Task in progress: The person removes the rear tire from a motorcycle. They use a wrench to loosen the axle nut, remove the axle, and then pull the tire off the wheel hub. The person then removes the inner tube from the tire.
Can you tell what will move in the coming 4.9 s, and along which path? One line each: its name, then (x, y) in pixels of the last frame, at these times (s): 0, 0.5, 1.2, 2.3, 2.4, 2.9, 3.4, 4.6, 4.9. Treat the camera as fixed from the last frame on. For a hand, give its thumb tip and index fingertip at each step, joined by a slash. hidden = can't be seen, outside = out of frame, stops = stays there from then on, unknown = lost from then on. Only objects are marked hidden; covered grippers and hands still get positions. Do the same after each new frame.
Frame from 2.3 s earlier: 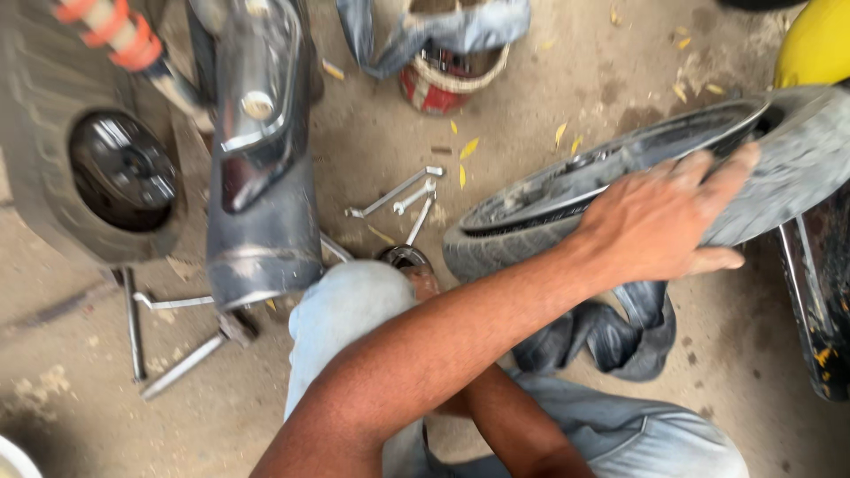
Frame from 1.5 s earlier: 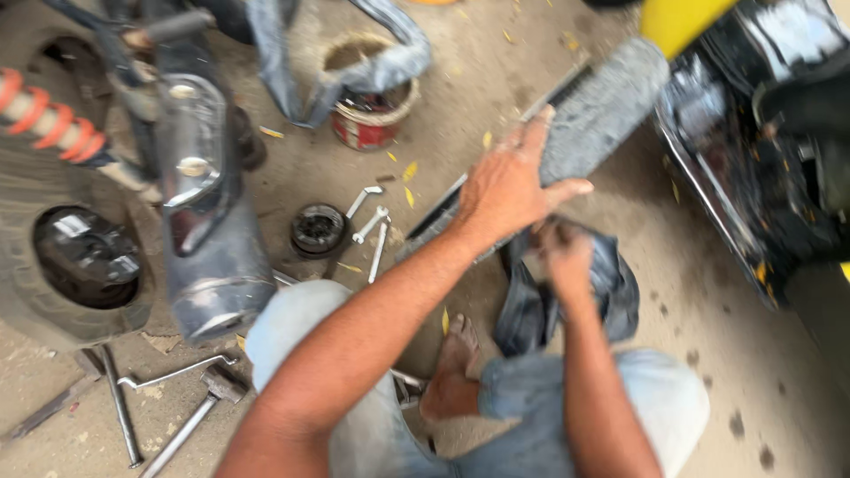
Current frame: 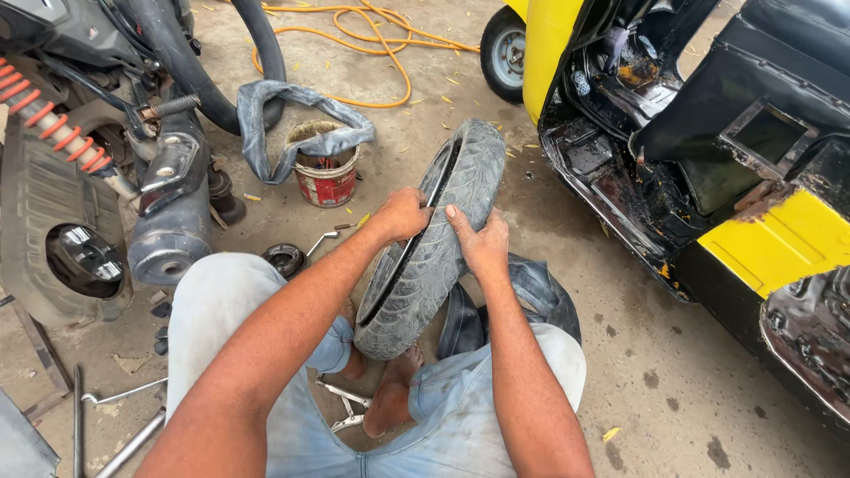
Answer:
motorcycle wheel with worn grey tire: (432, 239) (431, 239) (425, 238) (436, 252) (431, 249) (382, 220) (386, 205) (381, 205) (377, 211)
left hand: (430, 213)/(422, 213) (426, 215)/(418, 211) (429, 212)/(434, 215) (443, 213)/(437, 217) (429, 213)/(421, 216) (331, 193)/(329, 183) (338, 188)/(325, 186) (348, 176)/(335, 172) (344, 176)/(333, 172)
right hand: (448, 210)/(471, 206) (441, 210)/(465, 207) (486, 199)/(456, 199) (509, 227)/(470, 212) (492, 229)/(452, 214) (373, 244)/(341, 242) (435, 193)/(378, 182) (422, 195)/(379, 191) (370, 235)/(330, 227)

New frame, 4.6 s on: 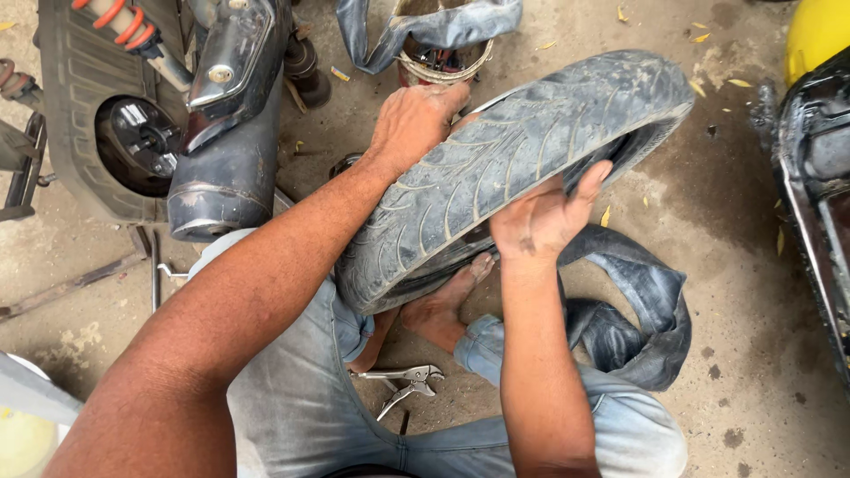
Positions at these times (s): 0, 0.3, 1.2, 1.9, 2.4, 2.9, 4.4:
motorcycle wheel with worn grey tire: (511, 179) (503, 185) stops
left hand: (477, 118)/(459, 102) (472, 117)/(457, 101) (462, 121)/(445, 110) (462, 120)/(440, 113) (458, 121)/(439, 115) (469, 125)/(444, 119) (471, 121)/(457, 104)
right hand: (581, 186)/(517, 162) (484, 224)/(431, 184) (459, 231)/(427, 196) (475, 218)/(455, 182) (500, 204)/(470, 161) (530, 198)/(500, 154) (505, 213)/(475, 182)

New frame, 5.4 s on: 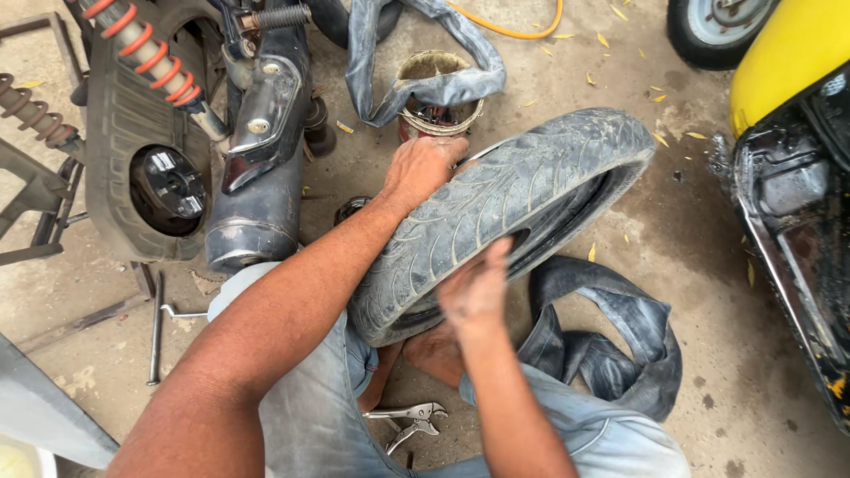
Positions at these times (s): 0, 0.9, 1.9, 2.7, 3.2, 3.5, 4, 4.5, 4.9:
motorcycle wheel with worn grey tire: (499, 223) (544, 286) (514, 224) (519, 227) (519, 228) (519, 227) (517, 230) (515, 230) (512, 224)
left hand: (472, 163)/(459, 157) (541, 244)/(543, 237) (457, 184)/(450, 175) (463, 185)/(455, 177) (467, 188)/(456, 179) (466, 188)/(456, 180) (467, 187)/(457, 178) (468, 184)/(459, 176) (462, 185)/(451, 176)
right hand: (506, 243)/(472, 210) (627, 298)/(583, 251) (455, 284)/(414, 259) (543, 242)/(500, 210) (545, 252)/(494, 220) (512, 273)/(465, 231) (533, 262)/(486, 217) (534, 259)/(496, 213) (469, 281)/(432, 252)

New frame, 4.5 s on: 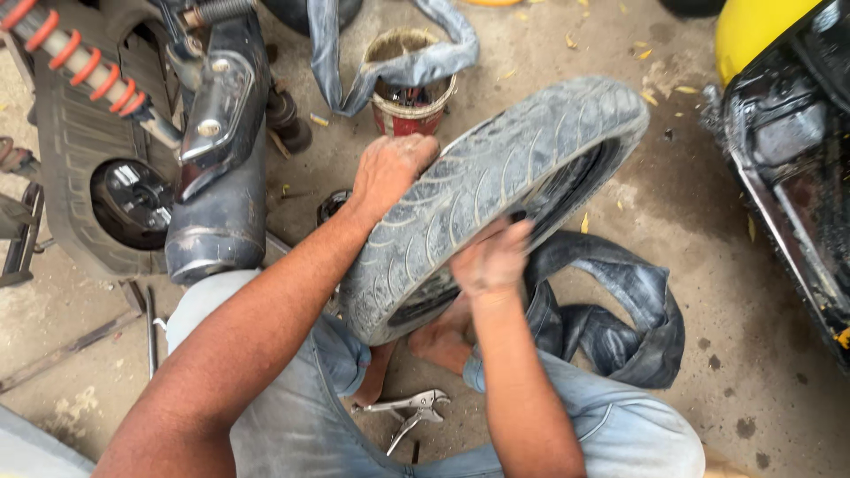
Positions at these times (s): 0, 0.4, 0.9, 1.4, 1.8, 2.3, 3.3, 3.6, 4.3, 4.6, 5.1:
motorcycle wheel with worn grey tire: (491, 208) (488, 203) (489, 209) (497, 224) (553, 258) (531, 248) (484, 243) (489, 243) (518, 222) stops
left hand: (437, 165)/(428, 158) (431, 167)/(418, 158) (435, 167)/(426, 159) (465, 168)/(439, 168) (464, 272)/(453, 284) (458, 224)/(467, 207) unknown
right hand: (512, 237)/(471, 193) (450, 266)/(411, 239) (448, 249)/(416, 230) (483, 265)/(453, 233) (538, 311)/(509, 279) (507, 306)/(486, 275) (397, 328)/(398, 277) (562, 251)/(530, 302) (467, 293)/(448, 259) (551, 277)/(495, 234) (557, 266)/(494, 223)

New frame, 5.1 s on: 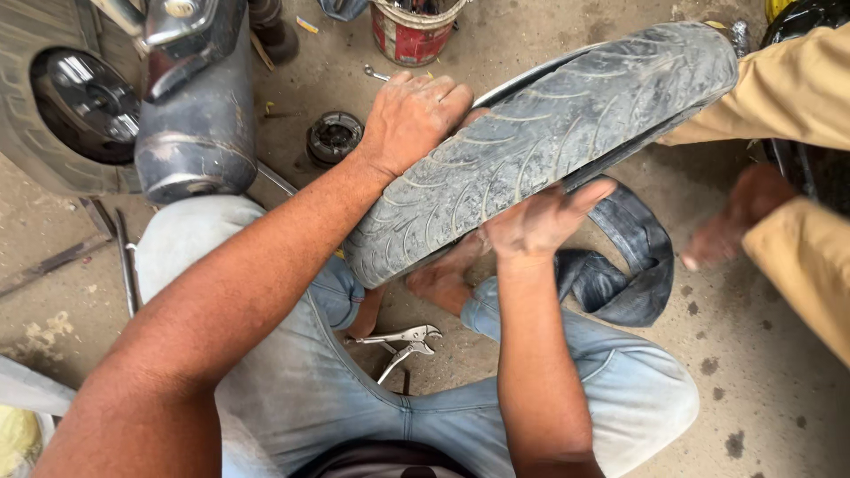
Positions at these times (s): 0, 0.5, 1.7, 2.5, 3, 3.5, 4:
motorcycle wheel with worn grey tire: (538, 149) (541, 151) (579, 190) (557, 168) (550, 149) (554, 146) (557, 153)
left hand: (480, 115)/(453, 106) (483, 113)/(455, 106) (509, 181)/(501, 179) (511, 106)/(482, 97) (495, 93)/(481, 84) (510, 92)/(491, 85) (528, 98)/(499, 92)
right hand: (575, 207)/(509, 156) (579, 190)/(530, 147) (558, 240)/(529, 201) (561, 214)/(501, 163) (575, 193)/(517, 142) (586, 192)/(536, 146) (610, 189)/(543, 146)

